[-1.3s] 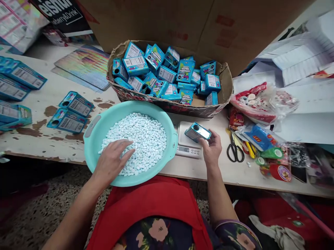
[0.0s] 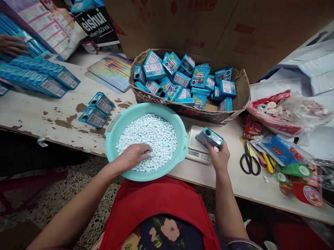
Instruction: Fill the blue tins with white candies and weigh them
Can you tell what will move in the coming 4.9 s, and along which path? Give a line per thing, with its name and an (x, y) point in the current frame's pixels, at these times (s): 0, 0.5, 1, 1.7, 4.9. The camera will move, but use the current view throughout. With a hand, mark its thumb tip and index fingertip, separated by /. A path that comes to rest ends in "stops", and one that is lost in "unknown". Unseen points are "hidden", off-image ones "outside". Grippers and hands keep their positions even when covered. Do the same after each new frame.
blue candy tin: (210, 138) (185, 139) (156, 144) (210, 134) (214, 136)
left hand: (150, 155)/(151, 155) (131, 122)/(132, 133) (128, 118)/(137, 125) (145, 148)/(144, 151) (160, 129)/(161, 123)
right hand: (207, 143)/(214, 138) (182, 147)/(188, 138) (156, 152)/(160, 144) (207, 139)/(213, 138) (213, 140)/(220, 136)

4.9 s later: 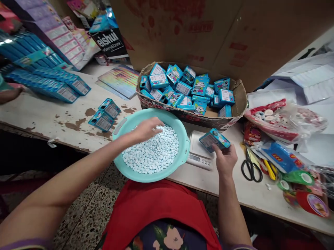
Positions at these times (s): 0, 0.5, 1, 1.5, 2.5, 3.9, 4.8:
blue candy tin: (214, 140) (187, 142) (165, 142) (116, 91) (120, 108) stops
blue candy tin: (200, 85) (200, 85) (200, 85) (200, 85) (201, 84) (194, 130) (169, 138)
left hand: (164, 132)/(164, 127) (151, 140)/(156, 142) (158, 138)/(162, 133) (117, 97)/(104, 81) (141, 143)/(142, 133) (164, 160)/(165, 154) (151, 137)/(150, 139)
right hand: (214, 144)/(221, 141) (186, 149)/(193, 139) (166, 149)/(168, 140) (184, 137)/(190, 127) (196, 85)/(204, 79) (201, 137)/(206, 120) (171, 139)/(177, 131)

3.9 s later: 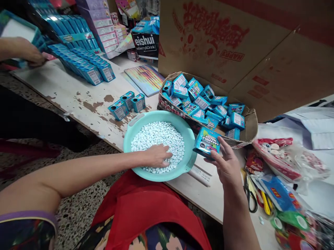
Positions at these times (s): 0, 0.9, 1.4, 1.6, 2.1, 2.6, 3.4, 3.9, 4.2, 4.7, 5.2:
blue candy tin: (208, 143) (183, 144) (173, 148) (175, 147) (175, 149) (176, 148) (184, 145) (179, 145) (174, 149) stops
left hand: (168, 164)/(169, 158) (165, 138)/(162, 139) (170, 119)/(169, 121) (173, 120)/(169, 126) (178, 122)/(174, 127) (179, 123)/(175, 129) (165, 168)/(164, 159) (164, 126)/(161, 132) (171, 117)/(168, 124) (177, 120)/(173, 123) (178, 121)/(173, 122)
right hand: (213, 151)/(219, 137) (184, 145)/(190, 139) (171, 152)/(178, 144) (172, 151)/(180, 144) (172, 152)/(179, 145) (173, 152)/(180, 145) (183, 150)/(191, 144) (179, 150)/(186, 144) (173, 153)/(179, 146) stops

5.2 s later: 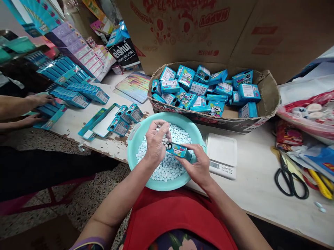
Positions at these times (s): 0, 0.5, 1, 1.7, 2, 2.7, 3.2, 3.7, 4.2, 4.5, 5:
blue candy tin: (178, 151) (179, 150) (177, 150) (180, 148) (227, 140) (228, 143) (228, 143) (228, 143) (188, 148) (171, 153) (212, 152)
left hand: (168, 123)/(165, 125) (164, 120)/(166, 132) (163, 121)/(164, 134) (161, 161)/(162, 158) (161, 162)/(161, 158) (167, 166)/(167, 160) (168, 167)/(169, 169) (158, 134)/(159, 140) (144, 126)/(149, 136) (149, 125)/(156, 135) (165, 152)/(165, 148)
right hand: (178, 155)/(183, 146) (179, 155)/(184, 145) (178, 155)/(183, 146) (183, 153)/(190, 142) (233, 147)/(246, 137) (251, 163)/(264, 157) (244, 188)/(248, 184) (235, 163)/(257, 154) (186, 157)/(193, 143) (167, 159)/(171, 148) (208, 157)/(219, 146)

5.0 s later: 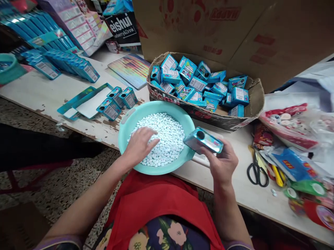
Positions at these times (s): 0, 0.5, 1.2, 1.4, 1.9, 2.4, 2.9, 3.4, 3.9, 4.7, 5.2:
blue candy tin: (204, 142) (216, 141) (217, 140) (217, 140) (217, 140) (217, 140) (217, 140) (217, 140) (217, 140) (213, 106) (143, 97)
left hand: (160, 139)/(159, 136) (163, 155)/(163, 152) (161, 140)/(160, 139) (161, 134)/(162, 133) (202, 134)/(202, 136) (215, 133)/(220, 136) (177, 134)/(175, 133) (169, 130)/(167, 132) (176, 139)/(173, 140) (201, 115)/(202, 100) (139, 102)/(135, 99)
right hand: (200, 146)/(211, 137) (220, 144)/(232, 139) (242, 166)/(244, 163) (239, 164)/(241, 161) (233, 166)/(233, 163) (237, 172)/(237, 169) (237, 177)/(237, 174) (227, 175)/(229, 172) (222, 173)/(228, 171) (218, 172)/(224, 169) (217, 171)/(222, 168)

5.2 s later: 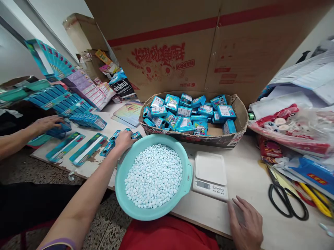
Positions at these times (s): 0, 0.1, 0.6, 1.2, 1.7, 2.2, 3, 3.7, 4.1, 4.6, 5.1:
blue candy tin: (159, 111) (159, 111) (161, 110) (182, 156) (217, 199) (217, 188) (164, 174) (162, 175) (162, 177) (164, 173) (174, 167)
left hand: (136, 139)/(133, 137) (137, 135)/(134, 132) (157, 115)/(160, 109) (178, 167)/(177, 155) (172, 152)/(172, 150) (167, 186)/(167, 181) (147, 148)/(147, 151) (156, 149)/(154, 157) (156, 150)/(157, 157) (148, 149)/(151, 155) (173, 196)/(172, 188)
right hand: (229, 204)/(234, 199) (229, 204)/(234, 199) (229, 202)/(234, 198) (224, 204)/(246, 192) (219, 191)/(220, 179) (220, 182)/(219, 176) (156, 179)/(162, 169) (156, 181)/(161, 171) (157, 180)/(162, 170) (160, 176)/(165, 167) (169, 170)/(176, 162)

